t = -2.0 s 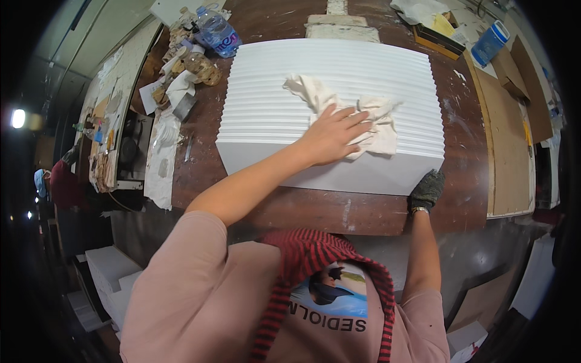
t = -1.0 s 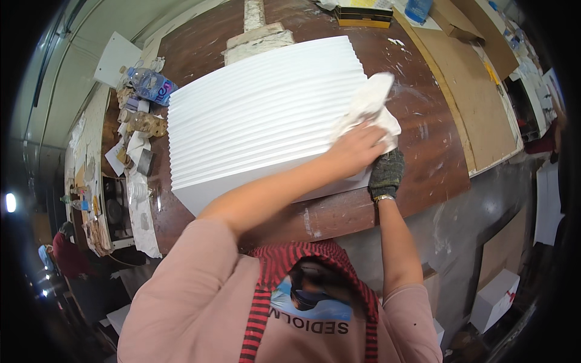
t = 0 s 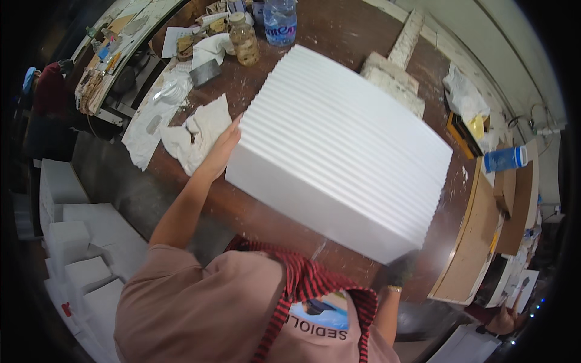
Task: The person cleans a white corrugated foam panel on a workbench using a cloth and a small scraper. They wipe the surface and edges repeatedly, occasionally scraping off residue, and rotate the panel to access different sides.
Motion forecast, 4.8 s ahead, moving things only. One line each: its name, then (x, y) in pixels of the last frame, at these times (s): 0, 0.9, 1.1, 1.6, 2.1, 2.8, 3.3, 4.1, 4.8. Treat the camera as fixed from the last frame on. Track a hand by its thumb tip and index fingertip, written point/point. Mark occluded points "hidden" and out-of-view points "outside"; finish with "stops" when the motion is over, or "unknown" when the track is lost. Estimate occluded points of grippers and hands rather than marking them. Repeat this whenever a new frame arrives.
white ribbed stack of panels: (338, 152) (333, 150) (332, 151) (333, 150) (337, 154) (337, 156) (344, 163) (343, 154) (342, 155)
left hand: (238, 122)/(247, 115) (285, 79)/(276, 68) (289, 84)/(274, 67) (275, 96)/(270, 86) (276, 107)/(271, 93) (256, 108)/(260, 110) (252, 138)/(250, 132) (271, 107)/(265, 100) (292, 82)/(272, 73)
right hand: (408, 252)/(411, 245) (446, 178)/(449, 174) (446, 179)/(444, 174) (439, 196)/(439, 194) (445, 193)/(447, 189) (439, 180)/(438, 174) (435, 199)/(433, 197) (435, 164)/(446, 152) (438, 171)/(442, 161)

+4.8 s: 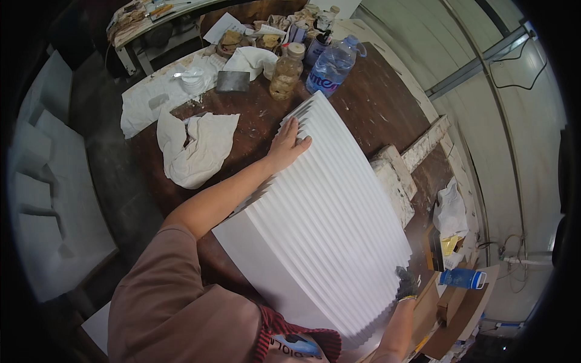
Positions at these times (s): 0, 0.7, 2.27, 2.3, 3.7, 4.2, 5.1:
white ribbed stack of panels: (316, 222) (317, 222) (311, 237) (311, 238) (317, 227) (321, 227) (320, 220)
cream wiping cloth: (197, 148) (197, 148) (197, 148) (197, 148) (197, 148) (185, 143) (188, 151)
small metal scraper: hidden hidden hidden hidden hidden (195, 118) (289, 120)
left hand: (308, 139)/(293, 118) (316, 114)/(300, 98) (271, 201)/(265, 170) (267, 192)/(264, 166) (309, 149)/(298, 124) (196, 160)/(205, 150) (319, 140)/(311, 114)
right hand: (396, 271)/(403, 262) (401, 264)/(408, 255) (328, 332)/(371, 310) (328, 332)/(371, 310) (344, 331)/(373, 316) (344, 323)/(370, 313) (347, 291)/(369, 282)

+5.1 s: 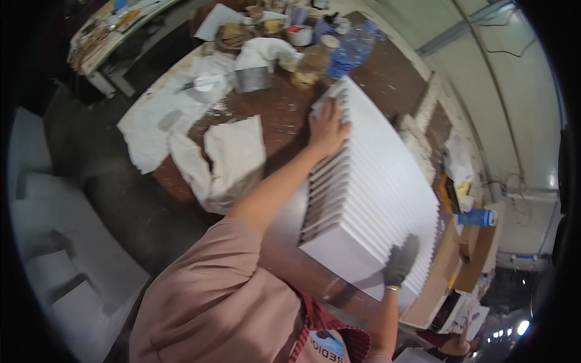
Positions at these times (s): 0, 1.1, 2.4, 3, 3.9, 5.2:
white ribbed stack of panels: (368, 195) (368, 199) (368, 203) (367, 205) (377, 211) (377, 211)
small metal scraper: (317, 108) (230, 135) (316, 245) (321, 248) (319, 218) (330, 217)
left hand: (352, 124)/(336, 99) (230, 142)/(238, 123) (305, 249)/(317, 236) (307, 251)/(320, 239) (309, 224)/(316, 211) (326, 229)/(318, 217)
right hand: (396, 248)/(411, 236) (396, 248)/(410, 236) (417, 266)/(433, 265) (415, 279)/(427, 271) (403, 263)/(410, 256) (404, 263)/(410, 255)

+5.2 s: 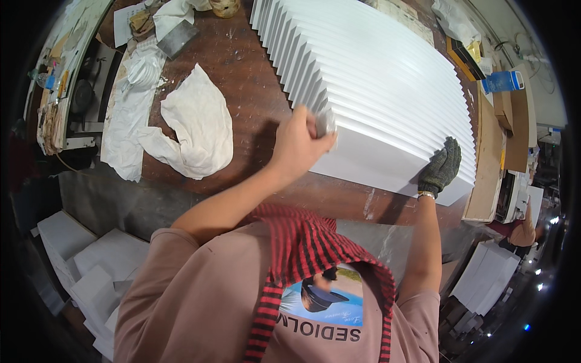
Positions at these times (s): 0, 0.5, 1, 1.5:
small metal scraper: (324, 123) (307, 131) (304, 128) (300, 110)
left hand: (328, 138)/(311, 129) (315, 138)/(295, 133) (310, 127)/(293, 123) (308, 113)/(289, 110)

